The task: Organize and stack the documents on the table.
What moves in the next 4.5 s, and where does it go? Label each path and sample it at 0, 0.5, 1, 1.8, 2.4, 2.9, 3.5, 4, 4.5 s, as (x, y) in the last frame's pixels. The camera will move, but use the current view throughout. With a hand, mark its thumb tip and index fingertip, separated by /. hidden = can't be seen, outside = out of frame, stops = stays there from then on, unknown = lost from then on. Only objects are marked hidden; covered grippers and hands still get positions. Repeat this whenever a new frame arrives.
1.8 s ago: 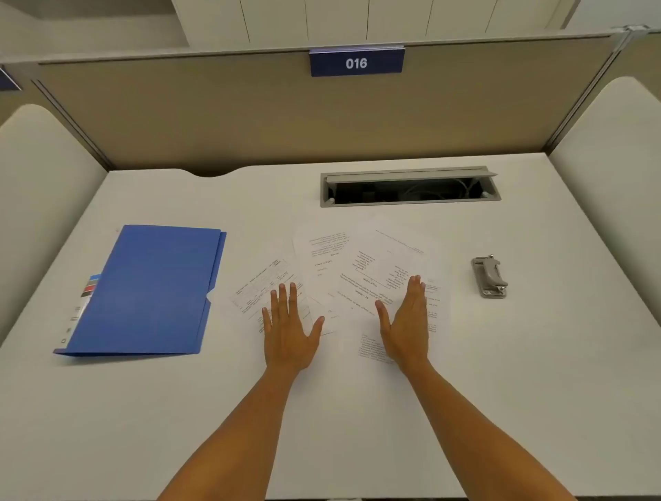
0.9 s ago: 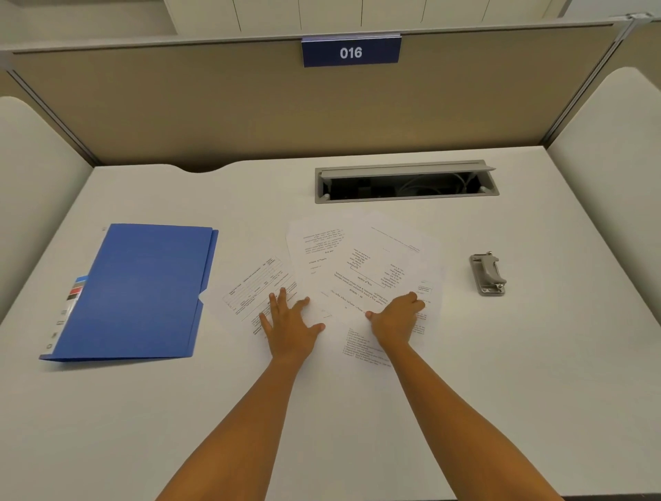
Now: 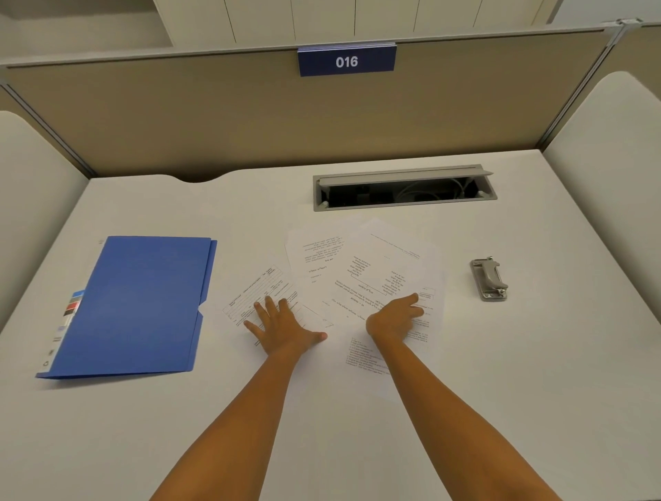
printed sheet with two-column list: (376, 277) (376, 278) (378, 277) (344, 326) (330, 319) (325, 326) (327, 326) (326, 326) (294, 331)
printed sheet with paragraphs and checklist: (382, 349) (382, 349) (382, 349) (382, 349) (382, 349) (405, 337) (417, 332) (472, 255) (359, 307)
left hand: (323, 333)/(279, 298) (331, 302)/(301, 293) (357, 296)/(331, 301) (325, 276)/(323, 270) (312, 317)/(306, 302) (304, 324)/(300, 310) (303, 325)/(297, 313) (302, 324)/(298, 313) (296, 313)/(298, 311)
right hand: (375, 322)/(417, 299) (371, 325)/(415, 305) (368, 323)/(414, 306) (369, 286)/(365, 285) (400, 301)/(435, 296) (406, 316)/(451, 317) (461, 302)/(471, 301) (544, 250)/(533, 260) (413, 281)/(411, 296)

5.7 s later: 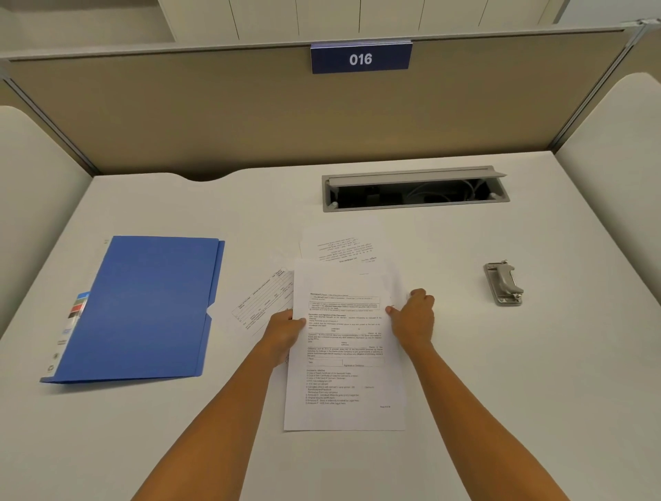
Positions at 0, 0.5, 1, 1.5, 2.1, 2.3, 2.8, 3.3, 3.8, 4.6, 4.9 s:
printed sheet with paragraphs and checklist: (345, 343) (343, 348) (349, 354) (344, 416) (313, 323) (310, 319) (294, 289) hidden hidden hidden hidden
printed sheet with dense text: (349, 253) (401, 250) (447, 205) (363, 345) (365, 369) (359, 363) (340, 356) (323, 355) (338, 360) (361, 337) (368, 333)
printed form sheet: (268, 305) (268, 305) (268, 305) (268, 305) (268, 305) (268, 305) (268, 305) (268, 305) (268, 305) (290, 331) (291, 327)
left hand: (302, 323)/(310, 319) (303, 323)/(310, 317) (303, 323)/(312, 320) (314, 312)/(299, 325) (316, 348)/(314, 318) (314, 347)/(311, 317) (318, 335)/(313, 316) (306, 329)/(306, 315) (298, 317)/(302, 307) (283, 319)/(305, 274) (286, 318)/(298, 280)
right hand: (388, 309)/(413, 298) (447, 281)/(447, 279) (486, 249)/(484, 247) (413, 303)/(416, 311) (373, 298)/(368, 284) (368, 293)/(362, 282) (336, 273)/(325, 273) (357, 295)/(395, 269) (377, 321)/(385, 313) (402, 326)/(411, 319) (402, 326)/(411, 319)

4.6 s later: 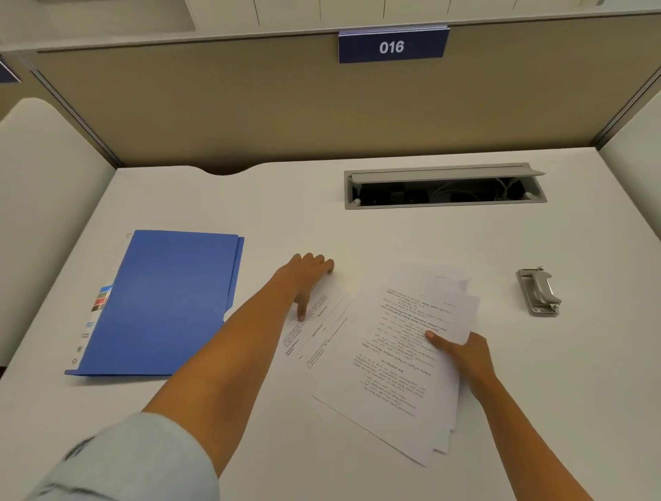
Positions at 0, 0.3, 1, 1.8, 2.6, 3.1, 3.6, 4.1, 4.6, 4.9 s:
printed form sheet: (310, 333) (311, 329) (298, 246) (394, 366) (388, 359) (403, 358) (411, 314) (420, 242) (420, 259) (419, 265)
left hand: (304, 321)/(326, 274) (306, 320)/(319, 281) (290, 204)/(303, 204) (412, 325)/(435, 313) (333, 321)/(311, 313) (348, 316)/(345, 308) (386, 292)/(377, 284) (395, 243)/(382, 220) (399, 247)/(385, 227) (399, 248)/(387, 227)
right hand: (428, 334)/(438, 327) (429, 334)/(438, 327) (428, 333)/(438, 326) (437, 327)/(440, 322) (451, 324)/(444, 326) (433, 324)/(433, 320) (439, 300)/(440, 289) (446, 253)/(467, 236) (438, 268)/(457, 244) (437, 271)/(449, 253)

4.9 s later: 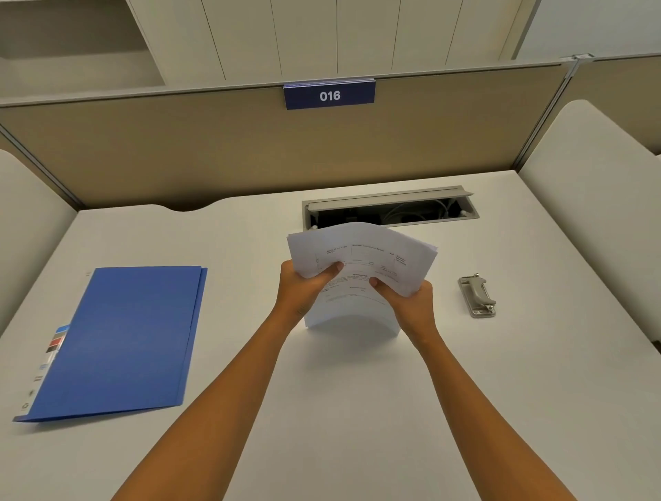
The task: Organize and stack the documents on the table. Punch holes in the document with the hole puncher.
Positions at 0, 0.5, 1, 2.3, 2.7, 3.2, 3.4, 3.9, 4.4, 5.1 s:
printed form sheet: (357, 277) (357, 277) (355, 279) (341, 336) (342, 345) (347, 352) (348, 352) (356, 340) (356, 340) (353, 348)
grey metal hole puncher: (477, 295) (477, 295) (477, 295) (476, 289) (467, 289) (375, 307) (369, 317) (366, 314) (342, 319) (327, 329)
left hand: (340, 263)/(328, 246) (339, 268)/(327, 251) (327, 259)/(331, 258) (311, 314)/(307, 310) (320, 307)/(312, 305) (346, 296)/(340, 294) (348, 294)/(348, 290) (380, 313)/(349, 311) (346, 317)/(347, 323) (328, 321)/(328, 324)
right hand: (375, 281)/(384, 265) (372, 283)/(380, 265) (374, 289)/(377, 273) (471, 289)/(489, 285) (474, 291)/(478, 293) (381, 306)/(369, 310) (376, 316)/(367, 314) (369, 321)/(362, 333) (346, 343)/(358, 326) (364, 310)/(392, 319)

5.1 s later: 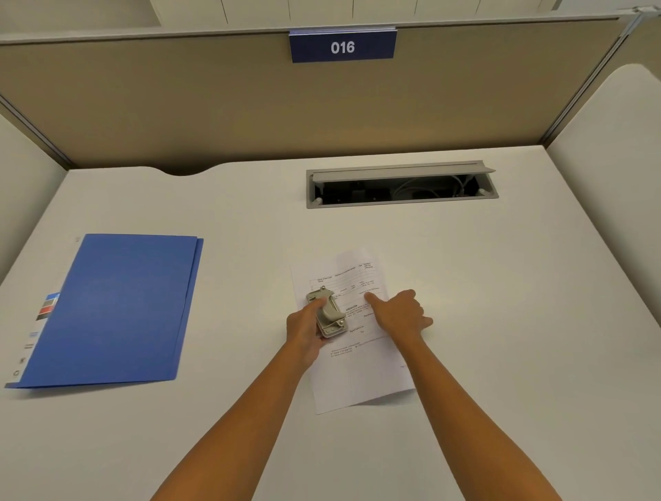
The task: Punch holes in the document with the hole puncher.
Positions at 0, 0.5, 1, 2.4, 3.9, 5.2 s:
printed form sheet: (353, 331) (358, 326) (382, 312) (351, 316) stops
grey metal hole puncher: (327, 313) (317, 311) (295, 308) stops
left hand: (329, 303)/(328, 306) (317, 304)/(315, 303) (290, 296)/(287, 300) (292, 298)/(287, 306) (293, 291)/(283, 297) (279, 263)/(269, 255)
right hand: (367, 293)/(397, 303) (394, 307)/(390, 299) (418, 299)/(412, 291) (392, 301)/(388, 294) (388, 291)/(396, 297) (384, 297)/(389, 283)

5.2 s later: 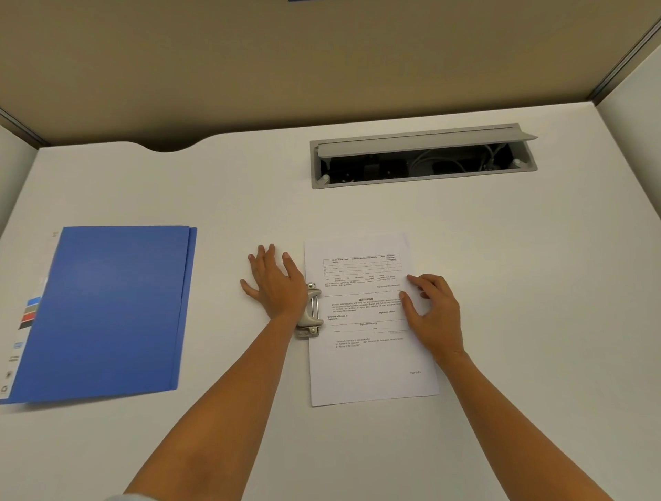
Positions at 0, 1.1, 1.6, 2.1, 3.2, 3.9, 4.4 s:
grey metal hole puncher: (308, 311) (311, 311) (313, 310) (314, 313) (280, 312) (327, 289) (280, 291)
left hand: (283, 257)/(272, 247) (312, 252)/(308, 237) (308, 252)/(301, 240) (311, 290)/(295, 299) (279, 306)/(272, 306) (315, 286)/(314, 286) (268, 294)/(275, 289)
right hand: (404, 296)/(410, 279) (404, 295)/(410, 278) (405, 295)/(411, 280) (407, 296)/(413, 283) (369, 323)/(384, 304) (391, 313)/(410, 294) (388, 330)/(431, 306)

